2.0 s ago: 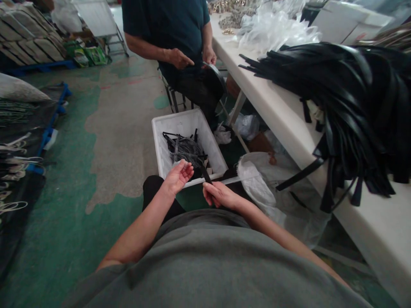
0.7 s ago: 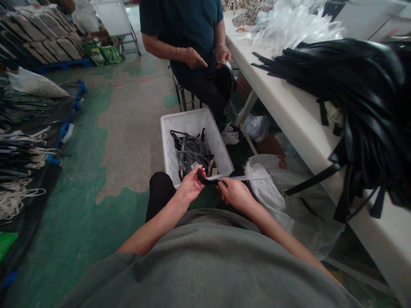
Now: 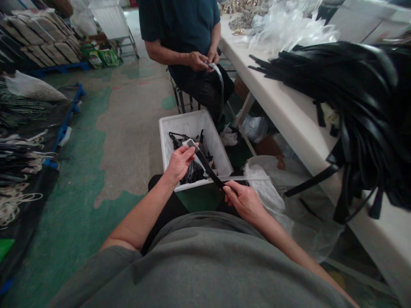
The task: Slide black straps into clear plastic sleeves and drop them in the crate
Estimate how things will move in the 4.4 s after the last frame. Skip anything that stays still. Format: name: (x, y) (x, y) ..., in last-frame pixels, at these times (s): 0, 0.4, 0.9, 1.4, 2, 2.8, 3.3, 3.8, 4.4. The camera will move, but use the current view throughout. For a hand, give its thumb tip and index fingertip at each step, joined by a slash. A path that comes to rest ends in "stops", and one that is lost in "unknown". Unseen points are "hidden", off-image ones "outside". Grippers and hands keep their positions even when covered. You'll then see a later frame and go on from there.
black strap: (209, 169) (215, 184) (215, 179) (213, 179) (217, 182) (215, 180) (221, 186) (201, 184) (223, 200)
clear plastic sleeve: (189, 145) (204, 173) (206, 171) (197, 167) (209, 174) (207, 171) (212, 177) (205, 191) (219, 211)
black strap: hidden hidden hidden hidden hidden hidden hidden (259, 220) (225, 161)
left hand: (196, 148)/(195, 145) (211, 180)/(208, 181) (209, 173)/(205, 174) (206, 171)/(202, 172) (214, 177)/(210, 178) (210, 174)/(206, 176) (211, 180)/(216, 176) (177, 136)/(181, 133) (222, 180)/(222, 170)
right hand: (223, 186)/(224, 194) (220, 187)/(226, 194) (219, 183)/(222, 192) (223, 185)/(226, 194) (221, 182)/(224, 191) (223, 180)/(221, 185) (223, 189)/(215, 186) (252, 223)/(245, 228) (222, 170)/(214, 170)

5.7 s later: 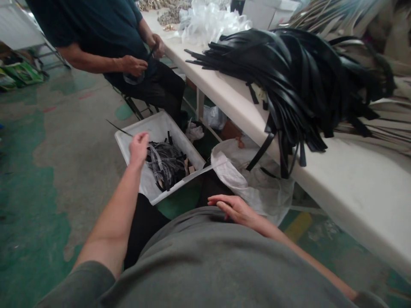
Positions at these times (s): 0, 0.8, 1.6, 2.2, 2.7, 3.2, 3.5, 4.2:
clear plastic sleeve: (199, 173) (205, 171) (118, 196) (148, 195) (169, 192) (163, 192) (161, 188) (133, 183)
left hand: (150, 138)/(154, 137) (205, 180)/(204, 173) (137, 170)/(141, 166) (165, 171)/(173, 166) (187, 192)/(188, 191) (182, 186)/(182, 186) (188, 183)/(188, 180) (161, 171)/(163, 175)
right hand: (216, 203)/(207, 201) (217, 190)/(213, 192) (190, 180)/(186, 184) (168, 181)/(176, 184) (172, 175)/(178, 179) (177, 160)/(171, 168) (169, 167)/(165, 176) (192, 177)/(192, 184)

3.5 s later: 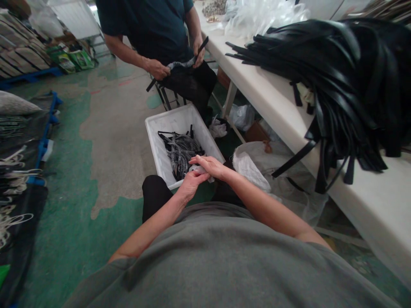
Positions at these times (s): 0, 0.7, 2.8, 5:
black strap: hidden (211, 162) (210, 164) (201, 167)
clear plastic sleeve: (198, 170) (179, 161) (176, 161) (203, 171)
left hand: (211, 175)/(210, 173) (187, 159)/(187, 163) (203, 159)/(199, 162) (177, 128)/(183, 124)
right hand: (195, 156)/(189, 164) (216, 169)/(215, 177) unknown

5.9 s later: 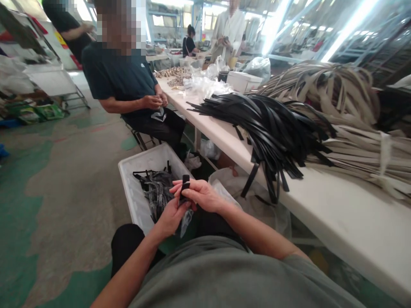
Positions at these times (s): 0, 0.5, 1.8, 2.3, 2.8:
black strap: (184, 192) (194, 222) hidden hidden hidden
clear plastic sleeve: (185, 218) (168, 253) hidden hidden hidden
clear plastic sleeve: hidden hidden hidden (220, 215) (181, 204)
left hand: (189, 202)/(193, 199) (177, 232)/(177, 233) (179, 219)/(179, 219) (210, 214)/(215, 220) (174, 210)/(171, 204)
right hand: (183, 190)/(176, 196) (224, 208)/(213, 210) (251, 204)/(253, 207) (208, 234)/(215, 242) (178, 210)/(174, 215)

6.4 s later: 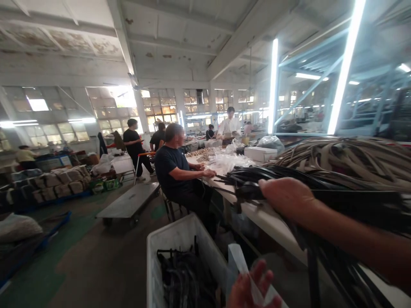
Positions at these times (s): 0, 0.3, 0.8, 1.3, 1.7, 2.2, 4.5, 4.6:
clear plastic sleeve: (239, 265) (207, 252) (154, 270) (204, 268) (202, 290) outside hidden outside
bunch of black straps: (254, 192) (263, 239) (199, 307) outside outside (243, 280) outside outside
left hand: (244, 274)/(250, 274) (201, 244)/(205, 240) (159, 261)/(160, 264) (209, 269)/(206, 267) (206, 288)/(204, 286) outside unknown
right hand: (272, 191)/(270, 193) (228, 237)/(226, 239) outside outside outside outside outside outside

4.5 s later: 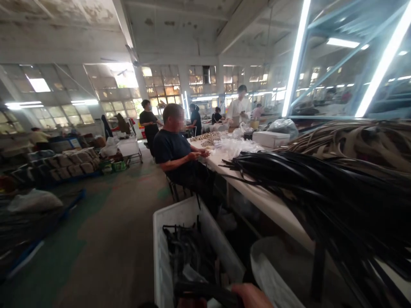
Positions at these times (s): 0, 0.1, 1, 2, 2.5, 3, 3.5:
clear plastic sleeve: hidden (188, 281) (209, 305) (208, 291) outside outside outside
bunch of black straps: (209, 292) (207, 300) (207, 290) (203, 303) (247, 302) (232, 220) (238, 226)
black strap: hidden hidden hidden hidden outside (211, 290) (225, 291)
right hand: (231, 306)/outside (229, 305)/outside outside outside outside (232, 246)/(224, 237) (234, 249)/(228, 249)

